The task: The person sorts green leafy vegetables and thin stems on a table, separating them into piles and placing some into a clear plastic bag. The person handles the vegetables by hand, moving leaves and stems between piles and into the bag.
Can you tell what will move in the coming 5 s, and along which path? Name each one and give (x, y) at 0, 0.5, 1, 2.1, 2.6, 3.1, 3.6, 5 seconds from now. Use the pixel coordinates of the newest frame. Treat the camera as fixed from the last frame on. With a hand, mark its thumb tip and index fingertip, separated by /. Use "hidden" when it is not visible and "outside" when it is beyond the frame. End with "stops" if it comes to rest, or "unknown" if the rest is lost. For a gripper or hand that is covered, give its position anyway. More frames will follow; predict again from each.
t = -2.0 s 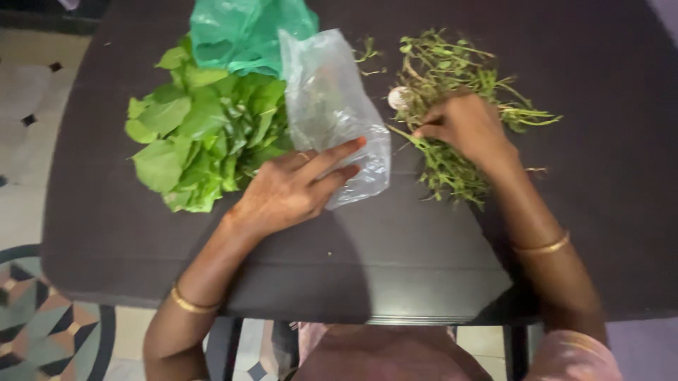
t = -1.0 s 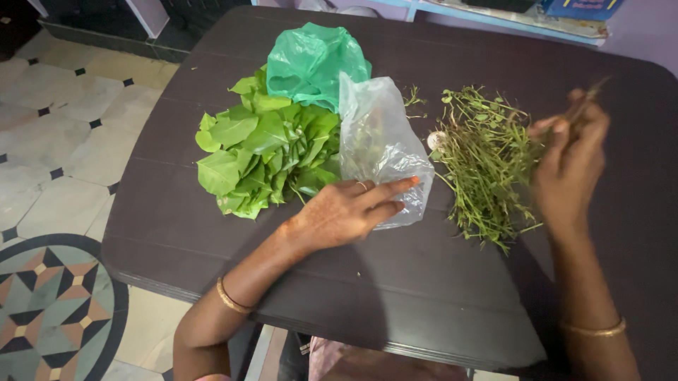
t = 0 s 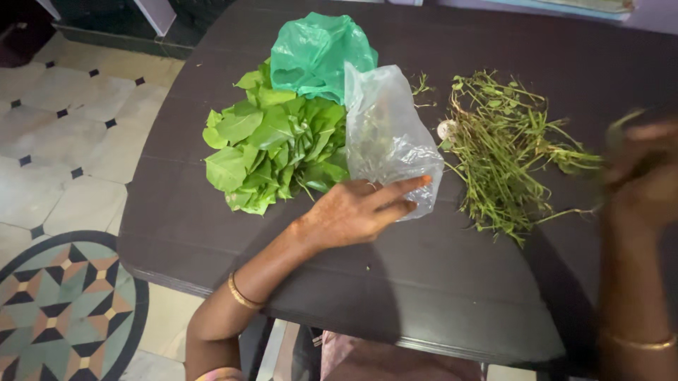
bunch of thin green stems: (630, 153) (523, 204) (513, 198) (617, 197) (550, 198) (511, 205) (516, 197) (520, 208)
single curved green stem: hidden hidden hidden (495, 252) (501, 233) hidden hidden (508, 250)
left hand: (390, 211)/(401, 207) (452, 232)/(459, 186) (487, 245)/(491, 226) (473, 210)/(488, 219) (483, 232)/(459, 174) (481, 234)/(482, 191) (472, 229)/(453, 174) (466, 212)/(474, 201)
right hand: (636, 128)/(617, 123) (505, 192)/(496, 186) (541, 185)/(541, 180) (671, 180)/(671, 167) (548, 179)/(543, 162) (486, 212)/(470, 178) (491, 195)/(482, 178) (492, 218)/(484, 208)

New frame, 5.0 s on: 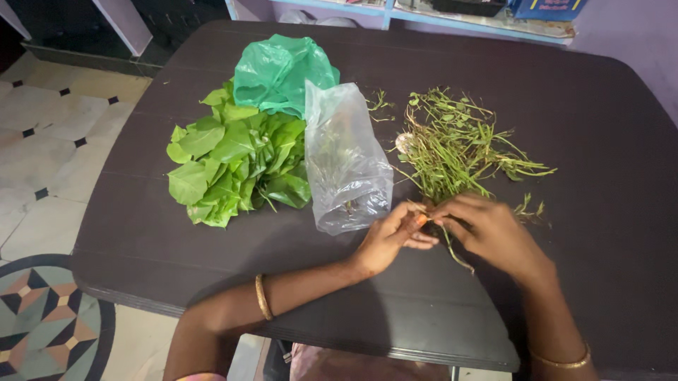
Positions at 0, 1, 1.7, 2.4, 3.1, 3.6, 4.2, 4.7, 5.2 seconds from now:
clear plastic bag: (345, 159) (345, 159) (345, 159) (333, 147) (334, 147) (330, 141) (339, 149) stops
bunch of thin green stems: (466, 215) (471, 215) (457, 226) (395, 229) (341, 160) hidden hidden hidden hidden
green stems with pale roots: hidden hidden hidden hidden hidden hidden (476, 166) (477, 141) (481, 144)
left hand: (419, 220)/(428, 210) (428, 233)/(434, 218) (422, 231)/(429, 223) (329, 204)/(342, 188) (355, 220)/(378, 191) (342, 214)/(372, 181) (350, 214)/(374, 190) (347, 220)/(375, 196) (359, 222)/(374, 207)
right hand: (440, 225)/(433, 216) (452, 231)/(451, 225) (472, 241)/(450, 215) (389, 225)/(375, 226) (323, 169)/(321, 144) (350, 223)/(348, 206) (468, 188)/(461, 177) (508, 171)/(503, 167) (507, 168)/(509, 165)

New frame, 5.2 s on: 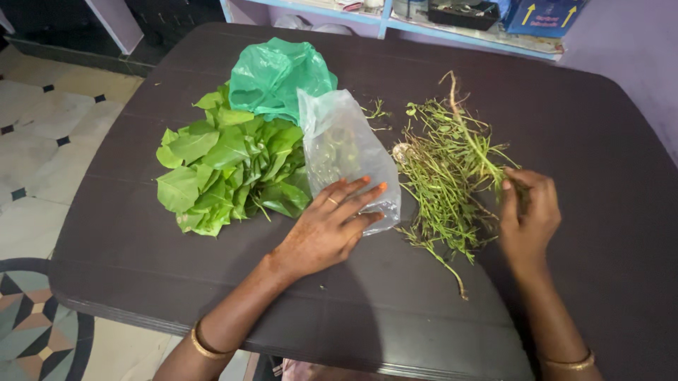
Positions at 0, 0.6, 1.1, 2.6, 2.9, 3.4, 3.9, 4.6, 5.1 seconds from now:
green stems with pale roots: (483, 157) (451, 197) (428, 226) (460, 193) (509, 179) (483, 182) (473, 189) (468, 203) (444, 241)
left hand: (363, 231)/(379, 217) (365, 218)/(354, 182) (360, 222)/(371, 214) (384, 262)/(380, 253) (384, 259)/(378, 251) (384, 258)/(379, 251) (384, 257)/(379, 249) (426, 242)/(431, 225) (404, 219)/(415, 200)
right hand: (508, 181)/(510, 177) (468, 206)/(468, 201) (453, 235)/(453, 234) (469, 200)/(470, 195) (493, 183)/(491, 182) (476, 186)/(479, 179) (467, 194)/(472, 184) (468, 194)/(459, 175) (449, 222)/(425, 210)

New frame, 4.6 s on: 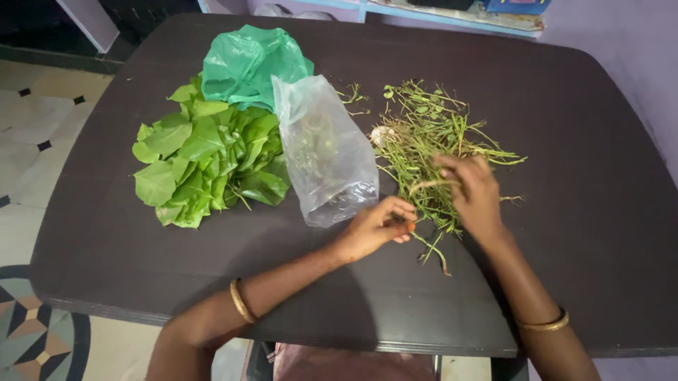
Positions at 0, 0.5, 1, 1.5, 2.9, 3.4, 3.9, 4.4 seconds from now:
clear plastic bag: (328, 151) (328, 151) (328, 151) (328, 151) (328, 151) (328, 151) (318, 141) (312, 145)
green stems with pale roots: (450, 183) (428, 222) (429, 206) (422, 219) (408, 220) (406, 225) (386, 243) (334, 186)
thin dark stem with root: hidden hidden hidden hidden hidden (485, 220) (476, 235) (476, 235)
left hand: (410, 224)/(415, 208) (388, 203)/(399, 184) (389, 206)/(397, 203) (389, 213)/(385, 212) (393, 233)/(395, 228) (367, 223)/(367, 193) (332, 198)/(337, 181) (339, 197)/(344, 188)
right hand: (450, 175)/(439, 156) (432, 203)/(408, 192) (417, 210)/(408, 192) (421, 229)/(408, 214) (416, 221)/(408, 212) (412, 237)/(395, 208) (365, 207)/(354, 183) (312, 142)/(305, 124)

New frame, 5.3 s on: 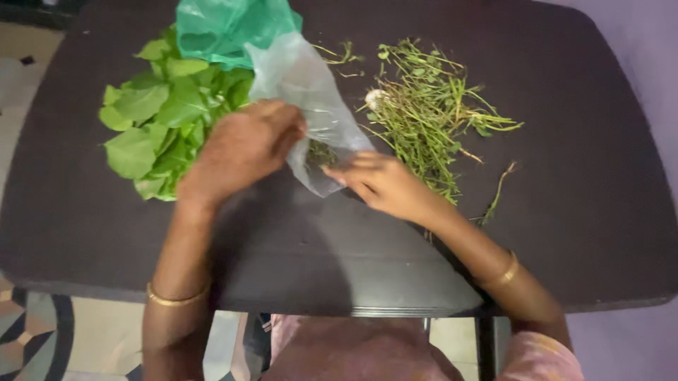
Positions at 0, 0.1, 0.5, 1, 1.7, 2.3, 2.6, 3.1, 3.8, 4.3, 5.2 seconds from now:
clear plastic bag: (307, 111) (313, 112) (321, 110) stops
branched green stem sprigs: hidden hidden (448, 112) (533, 66) (531, 76) (419, 149) (403, 148) (384, 202) (413, 193) (405, 181) (406, 187)
left hand: (298, 136)/(300, 127) (292, 134)/(294, 125) (360, 188)/(357, 183) (386, 228)/(395, 203) (394, 223)/(404, 201) (369, 166)/(392, 138) (352, 162)/(380, 148) (371, 176)/(383, 192) (390, 188)/(411, 187) (386, 187)/(403, 183) (381, 186)/(397, 172)
right hand: (351, 179)/(340, 170) (380, 178)/(370, 173) (428, 112)/(429, 104) (535, 69)/(536, 69) (544, 84)/(547, 77) (445, 133)/(441, 127) (460, 135)/(468, 109) (489, 95)/(486, 92) (490, 106)/(479, 96) (421, 175)/(411, 167) (410, 197)/(402, 181)

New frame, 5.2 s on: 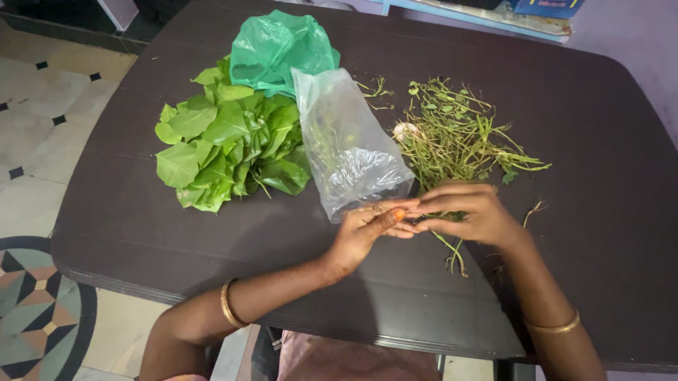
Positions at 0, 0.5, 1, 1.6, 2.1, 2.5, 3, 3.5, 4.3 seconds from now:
clear plastic bag: (347, 143) (347, 143) (333, 130) (332, 130) (326, 129) (332, 129) (335, 129) (351, 138) (380, 135)
branched green stem sprigs: (422, 214) (427, 233) (402, 236) (344, 152) hidden hidden hidden hidden hidden
left hand: (397, 210)/(414, 198) (383, 232)/(373, 207) (366, 208)/(392, 186) (375, 223)/(398, 212) (377, 230)/(393, 222) (375, 230)/(389, 223) (379, 220)/(390, 211) (349, 196)/(360, 186) (375, 212)/(385, 204)
right hand: (425, 224)/(418, 208) (439, 239)/(412, 223) (384, 199)/(371, 202) (330, 134)/(334, 107) (335, 144)/(329, 119) (335, 132)/(328, 93) (347, 178)/(340, 148) (432, 238)/(415, 219) (529, 218)/(561, 192)

